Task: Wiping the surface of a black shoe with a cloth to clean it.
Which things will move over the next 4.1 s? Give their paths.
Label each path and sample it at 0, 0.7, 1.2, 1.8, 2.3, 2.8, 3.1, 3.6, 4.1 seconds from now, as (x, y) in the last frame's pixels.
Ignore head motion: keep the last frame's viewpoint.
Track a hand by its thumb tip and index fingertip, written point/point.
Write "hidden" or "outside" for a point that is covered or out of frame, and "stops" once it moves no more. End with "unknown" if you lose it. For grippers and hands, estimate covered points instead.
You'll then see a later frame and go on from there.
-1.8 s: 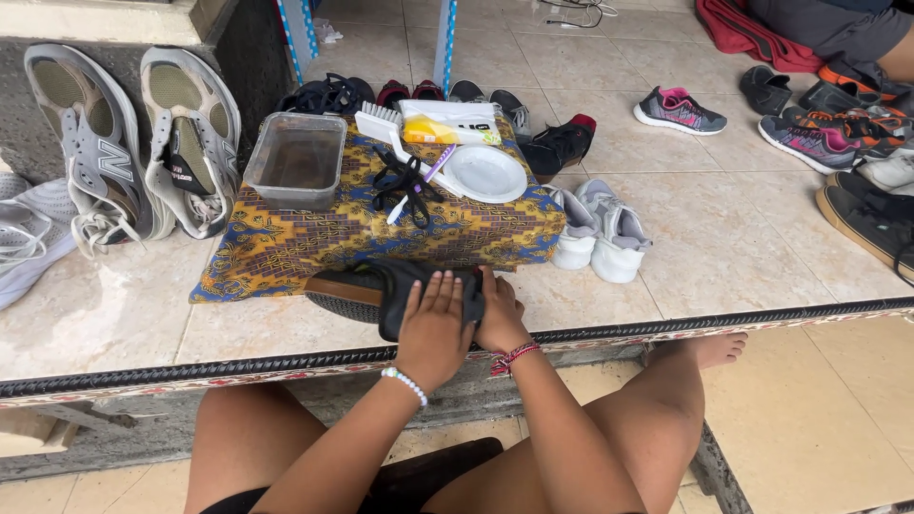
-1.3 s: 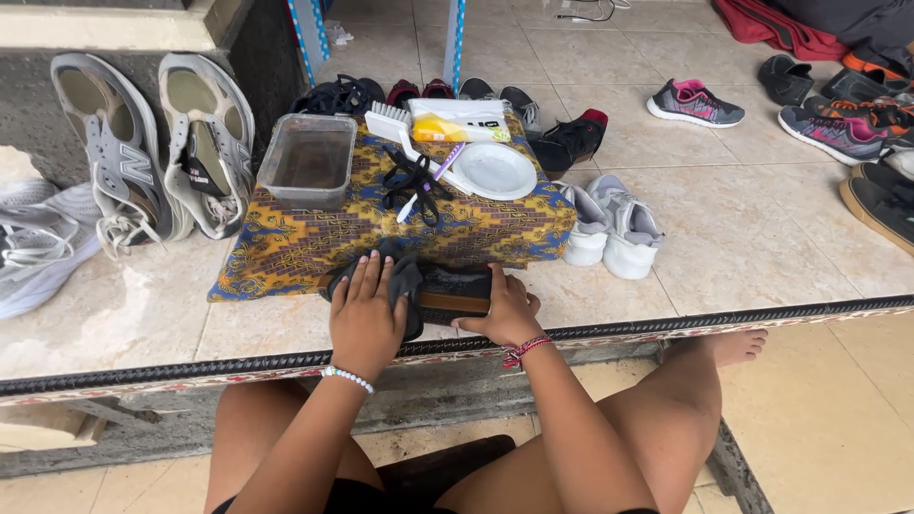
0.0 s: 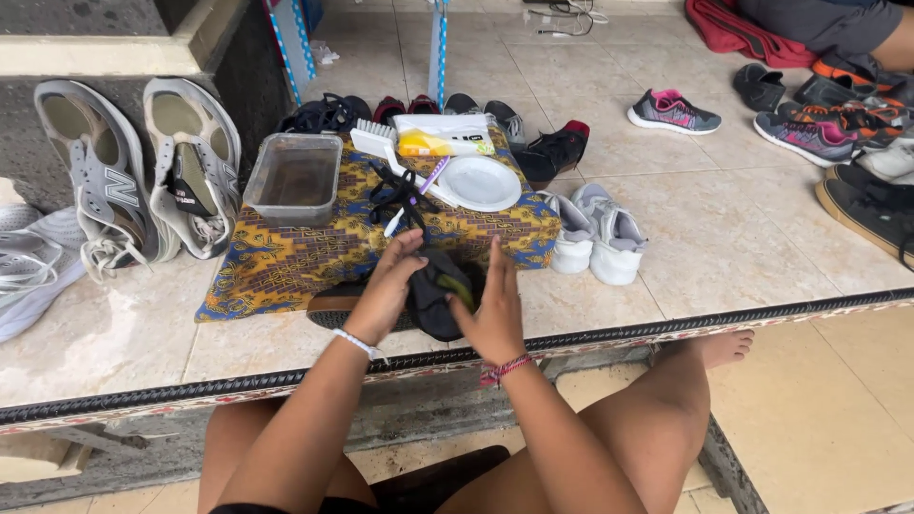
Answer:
black sneaker with brown sole: (388, 304) (398, 310) (402, 313) (404, 311) (404, 311) (399, 318) (399, 319) (400, 321) (390, 328)
dark gray cleaning cloth: (438, 293) (456, 298) (465, 303) (468, 300) (471, 297) (473, 300) (445, 297) (426, 305) (483, 287)
left hand: (424, 260)/(422, 231) (391, 292)/(392, 273) (423, 287)/(396, 288) (415, 285)/(394, 291) (429, 289)/(392, 287) (423, 289)/(388, 289) (420, 286)/(388, 287) (405, 298)/(385, 288) (413, 296)/(384, 291)
right hand: (453, 294)/(497, 232) (455, 287)/(458, 274) (452, 301)/(479, 301) (463, 287)/(487, 298) (471, 281)/(481, 274) (481, 276)/(490, 265) (454, 323)/(433, 296) (426, 325)/(400, 305) (499, 285)/(503, 271)

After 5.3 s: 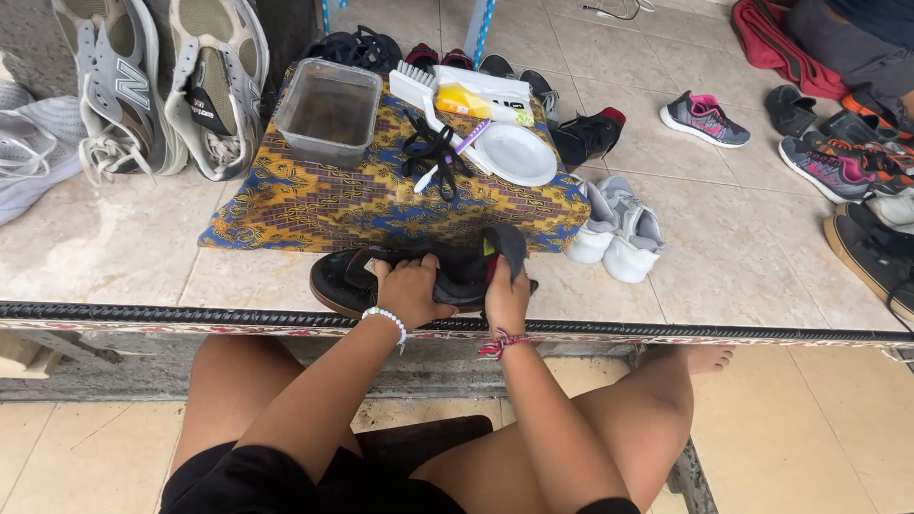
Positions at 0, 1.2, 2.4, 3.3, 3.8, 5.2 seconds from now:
black sneaker with brown sole: (414, 283) (408, 288) (431, 273) (442, 279) (442, 281) (449, 277)
dark gray cleaning cloth: (500, 253) (481, 268) (491, 236) (430, 256) (438, 263) (413, 275)
left hand: (451, 310)/(429, 270) (363, 259)/(356, 264) (398, 230)/(394, 239) (384, 247)/(392, 227) (419, 252)/(412, 236) (400, 245)/(401, 243)
right hand: (506, 249)/(503, 248) (522, 246)/(524, 239) (520, 233)/(521, 226) (433, 287)/(414, 276) (459, 270)/(463, 244) (419, 292)/(415, 269)

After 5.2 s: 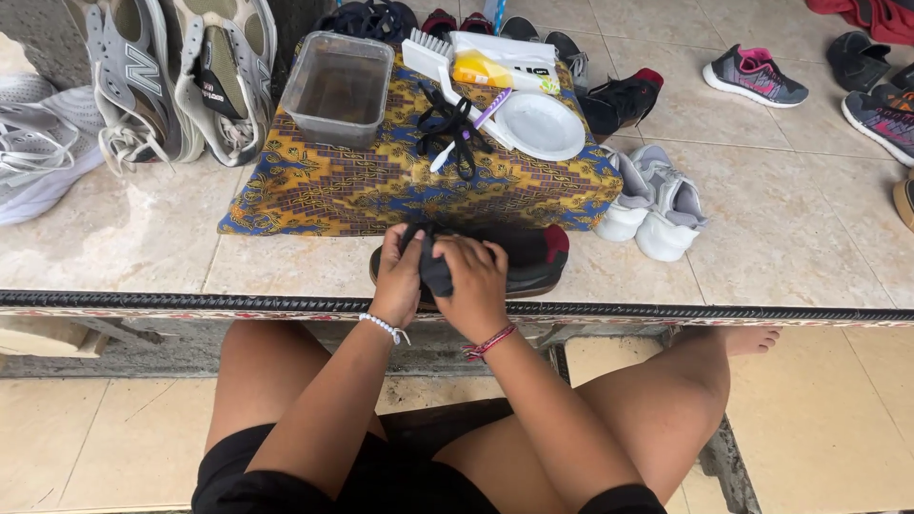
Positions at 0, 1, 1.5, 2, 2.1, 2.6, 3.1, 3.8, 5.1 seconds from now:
dark gray cleaning cloth: (434, 264) (432, 261) (426, 262) (525, 233) (522, 234) (526, 241) (568, 226) (544, 233) (430, 279)
left hand: (420, 233)/(422, 231) (409, 239)/(417, 223) (405, 235)/(417, 219) (484, 297)/(488, 247) (508, 302)/(509, 244) (495, 294)/(508, 269) (419, 258)/(407, 253) (452, 266)/(409, 209) (446, 273)/(387, 214)
right hand: (440, 281)/(436, 258) (440, 284)/(423, 245) (429, 281)/(420, 252) (520, 227)/(536, 219) (525, 234)/(529, 228) (501, 225)/(497, 231) (564, 213)/(576, 202) (538, 225)/(549, 211) (456, 288)/(437, 261)

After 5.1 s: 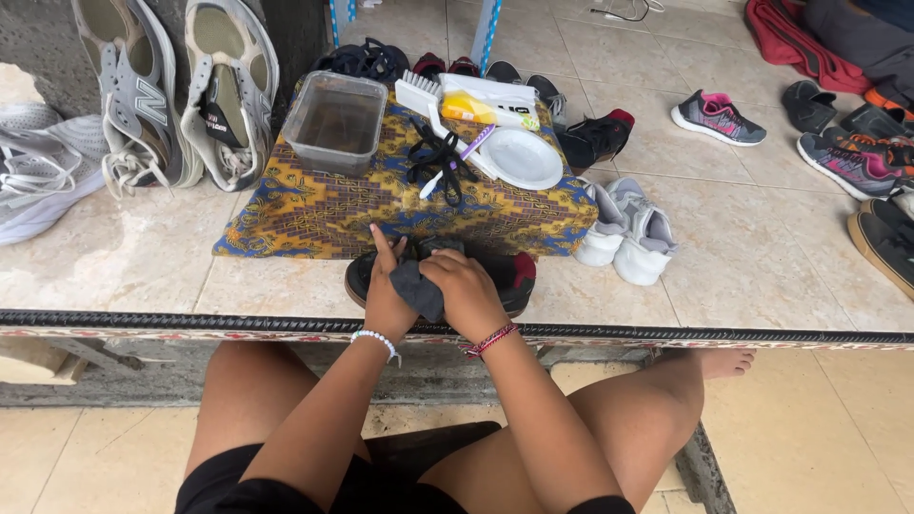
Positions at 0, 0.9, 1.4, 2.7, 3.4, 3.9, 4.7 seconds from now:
black sneaker with brown sole: (440, 281) (441, 284) (436, 278) (440, 277) (440, 267) (459, 232) (421, 228)
dark gray cleaning cloth: (417, 288) (433, 295) (530, 242) (571, 248) (560, 271) (573, 245) (451, 255)
left hand: (432, 284)/(377, 228) (426, 295)/(386, 225) (447, 289)/(401, 238) (443, 303)/(405, 242) (460, 313)/(461, 246) (455, 267)/(441, 216) (478, 261)/(432, 226)
right hand: (442, 298)/(424, 272) (465, 311)/(432, 286) (531, 255)/(536, 236) (579, 233)/(585, 233) (550, 254)/(536, 257) (555, 241)/(567, 228) (452, 285)/(440, 241)

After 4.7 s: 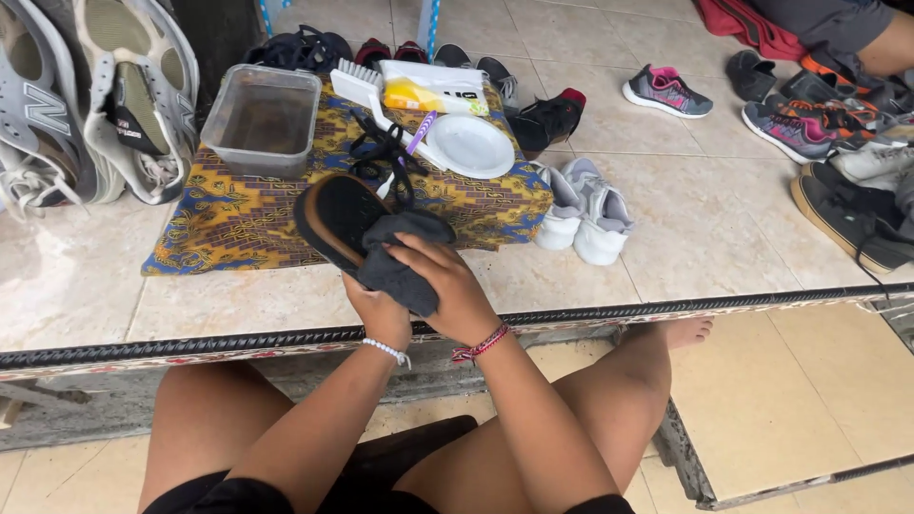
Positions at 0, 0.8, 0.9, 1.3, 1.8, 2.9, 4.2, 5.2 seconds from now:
black sneaker with brown sole: (368, 233) (395, 261) (396, 260) (399, 266) (427, 273) (423, 281) (403, 282) (411, 283)
dark gray cleaning cloth: (401, 260) (441, 262) (443, 263) (445, 247) (398, 277) (489, 255) (432, 268) (416, 276)
left hand: (431, 264)/(379, 231) (380, 292)/(321, 232) (382, 291)/(339, 226) (375, 239)/(370, 225) (391, 247)/(382, 253) (384, 255)/(374, 263) stops
right hand: (406, 291)/(387, 247) (451, 292)/(429, 259) (450, 293)/(431, 256) (433, 259)/(433, 255) (406, 300)/(399, 261) (483, 261)/(507, 231) (419, 269)/(429, 267) (413, 284)/(404, 266)

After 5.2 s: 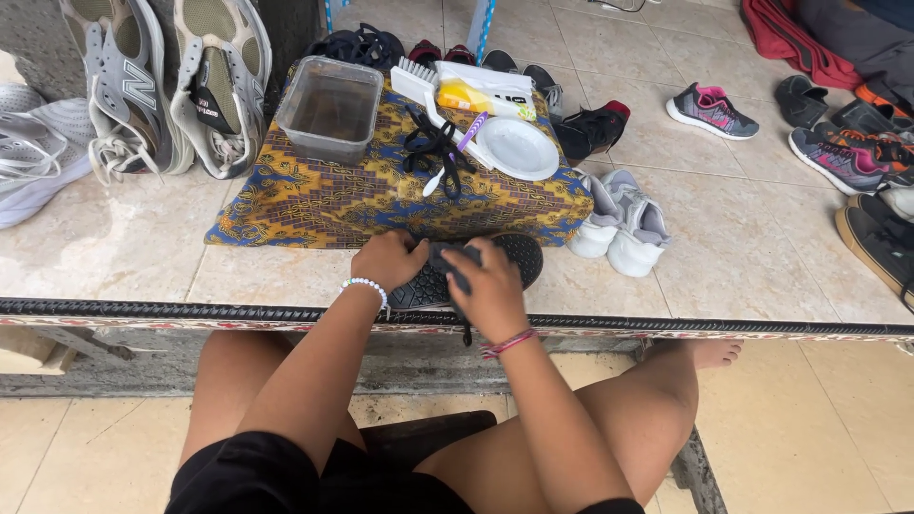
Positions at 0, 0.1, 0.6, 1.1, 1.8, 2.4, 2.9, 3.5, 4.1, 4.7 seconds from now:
black sneaker with brown sole: (450, 274) (449, 272) (447, 273) (436, 273) (425, 273) (438, 279) (439, 280) (439, 279) (443, 277) (446, 272)
dark gray cleaning cloth: (457, 267) (454, 265) (476, 298) (507, 270) (484, 266) (422, 280) (451, 273) (485, 264) (417, 279) (525, 254)
left hand: (426, 242)/(412, 250) (425, 241)/(412, 249) (421, 240)/(411, 249) (400, 244)/(390, 251) (389, 244)/(382, 254) (401, 244)/(400, 255) (399, 245)/(400, 259) (400, 244)/(398, 255) stops
right hand: (453, 275)/(446, 257) (455, 277)/(446, 258) (475, 296)/(465, 282) (508, 263)/(510, 249) (480, 263)/(483, 249) (417, 287)/(407, 267) (464, 302)/(436, 267) (505, 277)/(505, 242) (412, 296)/(409, 271) (513, 266)/(522, 243)

